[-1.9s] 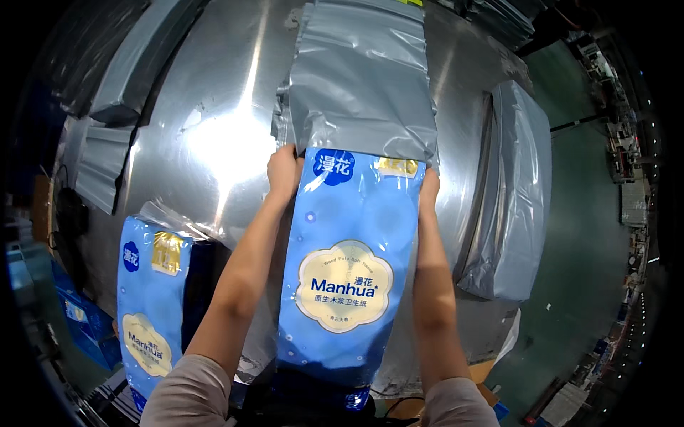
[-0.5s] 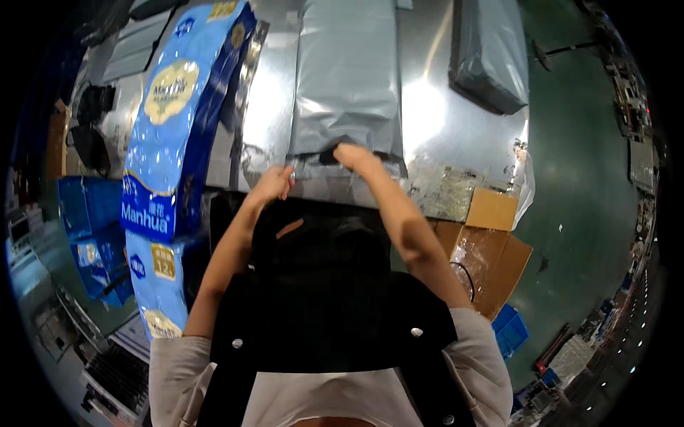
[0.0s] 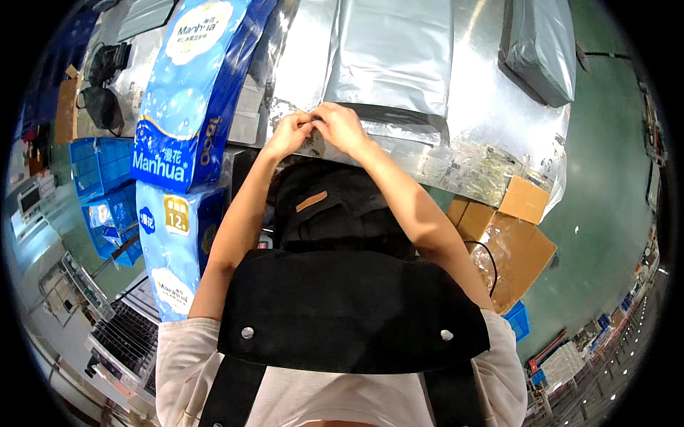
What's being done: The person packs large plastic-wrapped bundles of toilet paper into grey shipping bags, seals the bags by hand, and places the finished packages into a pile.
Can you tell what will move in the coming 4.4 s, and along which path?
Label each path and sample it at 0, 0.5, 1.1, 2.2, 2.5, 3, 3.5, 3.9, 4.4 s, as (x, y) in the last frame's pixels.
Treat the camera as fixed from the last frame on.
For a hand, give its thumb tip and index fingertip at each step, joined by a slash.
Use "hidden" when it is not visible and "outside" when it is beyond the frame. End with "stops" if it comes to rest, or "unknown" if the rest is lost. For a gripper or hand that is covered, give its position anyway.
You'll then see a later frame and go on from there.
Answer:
grey shipping bag: (390, 59) (389, 72) (393, 59) outside (608, 42) outside stops
blue toilet paper pack: (198, 75) (198, 75) (198, 75) (198, 75) (198, 75) outside (286, 1) outside (420, 11)
left hand: (311, 125)/(311, 129) (306, 141)/(310, 144) (309, 116)/(337, 113) outside (559, 21)/(552, 26) (218, 2)/(206, 2) (242, 38)/(248, 44) outside (354, 20)/(359, 31)
right hand: (318, 124)/(315, 116) (410, 193)/(410, 189) (448, 140)/(436, 132) (558, 76)/(552, 52) (601, 97)/(593, 82) (504, 108)/(502, 111) (356, 17)/(359, 19) (396, 2)/(389, 9) (472, 63)/(473, 63)

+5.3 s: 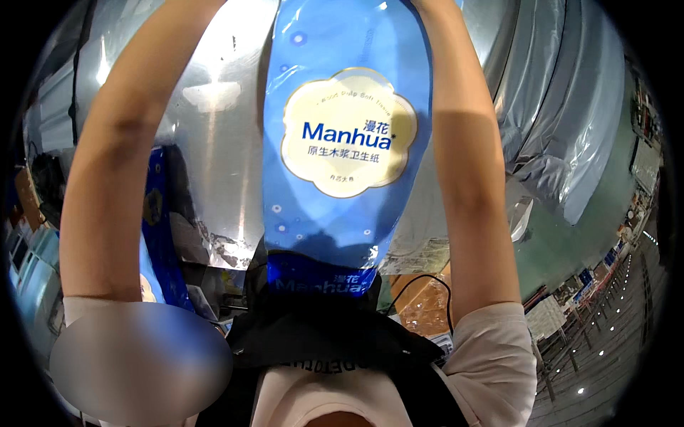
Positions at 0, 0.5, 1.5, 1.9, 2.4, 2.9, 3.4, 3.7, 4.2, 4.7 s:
grey shipping bag: hidden hidden (325, 144) (341, 148) (337, 165) (331, 180) (323, 180) (321, 182) (319, 156) (324, 111)
left hand: outside outside (261, 212)/(258, 205) (317, 227)/(309, 219) (267, 230)/(270, 236) (256, 229)/(261, 228) (252, 234)/(259, 234) (224, 224)/(224, 213) (231, 212)/(239, 202) (252, 129)/(254, 119)
right hand: outside outside (372, 217)/(382, 211) (346, 221)/(356, 219) (314, 217)/(321, 199) (261, 240)/(258, 230) (380, 261)/(381, 255) (424, 273)/(425, 260) (403, 223)/(400, 217) (396, 136)/(395, 127)

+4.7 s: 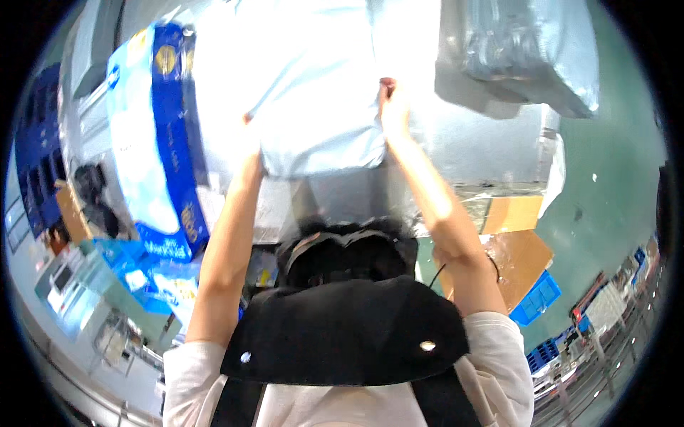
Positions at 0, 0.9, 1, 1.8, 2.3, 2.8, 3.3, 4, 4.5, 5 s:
grey shipping bag: (315, 85) (574, 4) outside hidden hidden hidden hidden hidden hidden hidden
blue toilet paper pack: (155, 144) (155, 144) (155, 144) (199, 113) (218, 87) (379, 91) (346, 65) (340, 77) hidden hidden
grey shipping bag: hidden hidden hidden hidden hidden hidden outside outside (343, 154) (333, 134)
left hand: (257, 110)/(261, 107) (569, 4)/outside outside (164, 172)/(179, 185) (185, 158)/(187, 130) (268, 106)/(274, 107) outside outside (303, 238)/(301, 228) (279, 186)/(281, 187)
right hand: (379, 86)/(379, 82) (621, 86)/(606, 68) (617, 81)/(602, 63) (286, 123)/(288, 121) (259, 123)/(275, 94) (411, 89)/(426, 78) outside outside (392, 240)/(391, 225) (405, 161)/(418, 168)

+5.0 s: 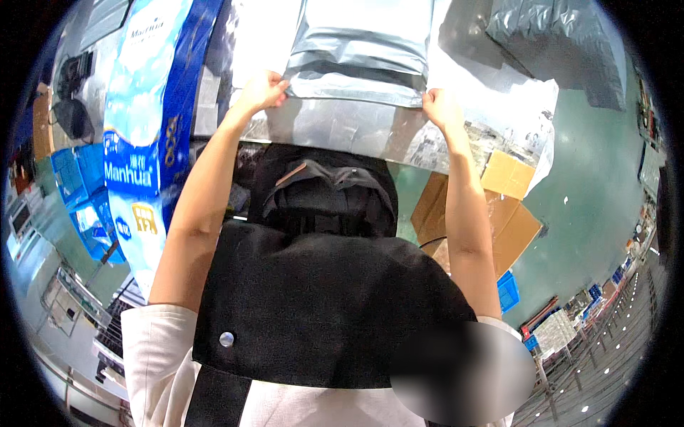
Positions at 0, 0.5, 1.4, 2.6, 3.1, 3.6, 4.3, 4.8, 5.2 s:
grey shipping bag: (361, 48) (352, 59) (351, 60) (348, 2) outside hidden hidden hidden hidden
blue toilet paper pack: (155, 85) (155, 85) (155, 85) (155, 85) (155, 85) (155, 85) (272, 4) outside outside
left hand: (285, 86)/(285, 91) (272, 91)/(276, 93) (265, 99)/(269, 93) (283, 31)/(282, 32) outside unknown
right hand: (421, 95)/(431, 107) (283, 96)/(283, 84) (270, 100)/(271, 89) (415, 45)/(412, 45) (557, 2)/outside unknown

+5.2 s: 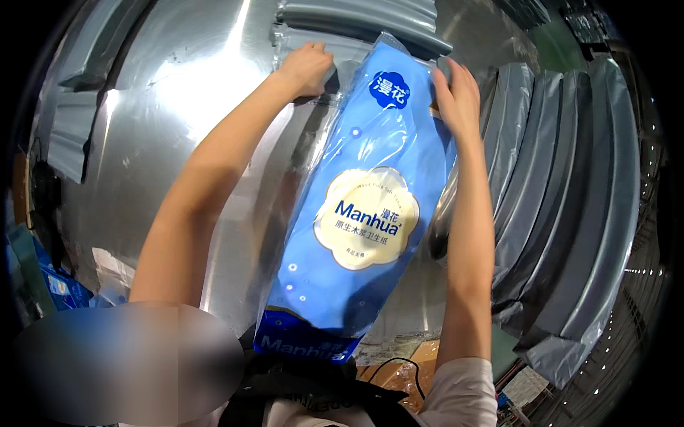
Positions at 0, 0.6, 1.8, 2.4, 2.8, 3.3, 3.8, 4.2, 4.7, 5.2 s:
blue toilet paper pack: (358, 213) (348, 204) hidden hidden hidden hidden hidden hidden hidden hidden
grey shipping bag: (321, 53) (373, 39) (331, 260) (321, 271) (318, 269) (310, 286) (316, 243) (332, 196) (543, 338) (613, 336)
left hand: (322, 73)/(329, 59) (323, 44)/(322, 42) (295, 326)/(289, 330) (248, 323)/(252, 325) (243, 323)/(248, 325) (245, 322)/(257, 313) (238, 288)/(243, 279) (269, 236)/(283, 225) unknown
right hand: (438, 74)/(451, 62) (424, 53)/(438, 40) (336, 321)/(341, 324) (258, 334)/(259, 322) (297, 356)/(295, 350) (366, 344)/(360, 338) (384, 299)/(386, 297) (392, 260)/(387, 240) outside/(588, 408) (589, 338)/(590, 314)

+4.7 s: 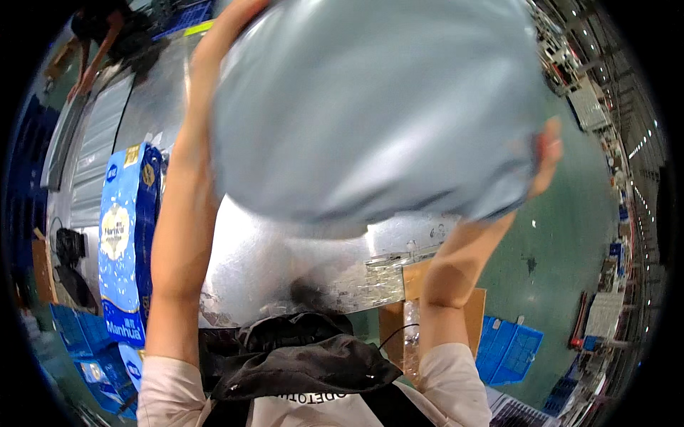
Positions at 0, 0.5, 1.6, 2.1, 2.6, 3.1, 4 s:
grey shipping bag: (379, 112) (406, 37) (382, 17) (382, 17) hidden hidden hidden
blue toilet paper pack: (130, 365) (130, 365) (165, 337) (141, 246) (88, 301) hidden hidden
blue toilet paper pack: hidden outside outside outside outside outside (137, 413)
left hand: (251, 26)/(270, 6) (305, 34)/(271, 35) (169, 423)/outside (149, 315)/(155, 326) outside unknown
right hand: (552, 120)/(513, 81) (536, 124)/(520, 114) (233, 286)/(230, 277) (224, 273)/(231, 258) (170, 258)/(169, 263) unknown

